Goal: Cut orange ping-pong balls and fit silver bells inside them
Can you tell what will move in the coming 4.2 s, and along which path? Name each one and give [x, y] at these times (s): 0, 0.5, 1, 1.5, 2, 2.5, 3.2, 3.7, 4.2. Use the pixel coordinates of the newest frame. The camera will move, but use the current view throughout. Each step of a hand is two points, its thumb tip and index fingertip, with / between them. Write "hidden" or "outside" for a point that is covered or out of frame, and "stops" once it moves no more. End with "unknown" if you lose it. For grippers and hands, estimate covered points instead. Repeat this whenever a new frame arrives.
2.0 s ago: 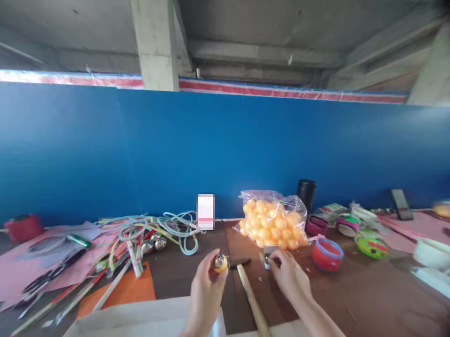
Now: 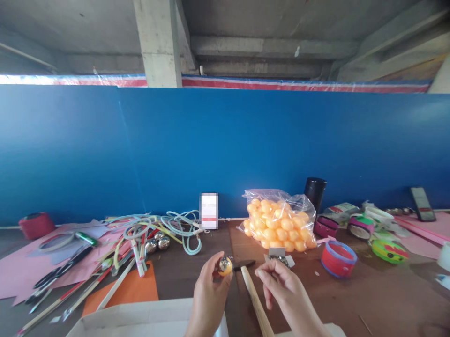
orange ping-pong ball with silver metal top: [225, 267] [225, 267] [226, 267] [227, 268] [230, 269] [236, 274] [240, 277] stops
small silver thumbtack: [256, 272] [253, 278] [252, 277] [253, 278] [250, 277] [245, 280] stops
left hand: [228, 272]/[222, 255] [228, 272]/[222, 255] [230, 273]/[223, 255] [231, 273]/[224, 255] [234, 277]/[228, 257] [238, 283]/[234, 260] [238, 288]/[242, 264] stops
right hand: [259, 269]/[263, 280] [254, 274]/[258, 284] [254, 273]/[256, 287] [254, 275]/[256, 285] [252, 276]/[251, 278] [248, 282]/[247, 286] [249, 278]/[251, 282] [251, 277]/[254, 284] [250, 278]/[254, 286]

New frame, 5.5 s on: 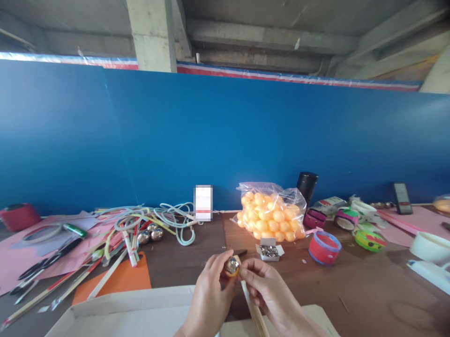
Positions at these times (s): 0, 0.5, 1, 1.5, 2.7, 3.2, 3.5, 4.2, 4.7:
orange ping-pong ball with silver metal top: [233, 267] [233, 266] [233, 267] [233, 268] [234, 268] [221, 257] [217, 255] [210, 254] [211, 253]
small hammer with wooden handle: [246, 290] [246, 290] [246, 290] [246, 290] [246, 290] [245, 281] [247, 284] [238, 266] [239, 265]
left hand: [230, 275]/[234, 253] [230, 276]/[234, 253] [229, 278]/[234, 254] [230, 279]/[236, 256] [233, 278]/[238, 258] [225, 263]/[219, 247] [223, 259]/[216, 245] [216, 254]/[209, 245] [217, 254]/[209, 243]
right hand: [241, 266]/[244, 275] [240, 267]/[243, 274] [240, 267]/[244, 275] [241, 267]/[245, 275] [241, 266]/[244, 271] [249, 297]/[249, 288] [248, 289]/[246, 290] [242, 286]/[237, 270] [245, 284]/[239, 268]

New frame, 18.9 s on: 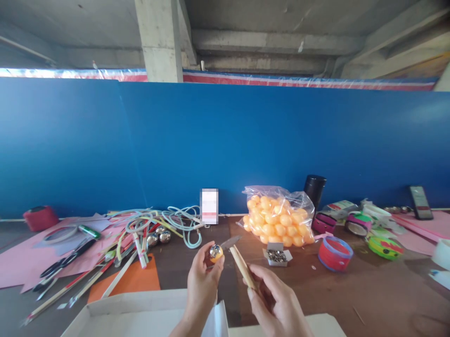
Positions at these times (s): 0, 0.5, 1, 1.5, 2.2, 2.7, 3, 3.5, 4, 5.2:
small hammer with wooden handle: [245, 271] [245, 271] [242, 274] [243, 272] [243, 273] [242, 275] [242, 275] [243, 274] [249, 273] [248, 285]
right hand: [251, 291]/[246, 271] [253, 289]/[246, 270] [250, 295]/[242, 272] [251, 293]/[245, 271] [251, 291]/[244, 271] [250, 295]/[243, 272] [251, 294]/[243, 272] [250, 291]/[244, 271] [250, 278]/[244, 270] [250, 292]/[242, 285]

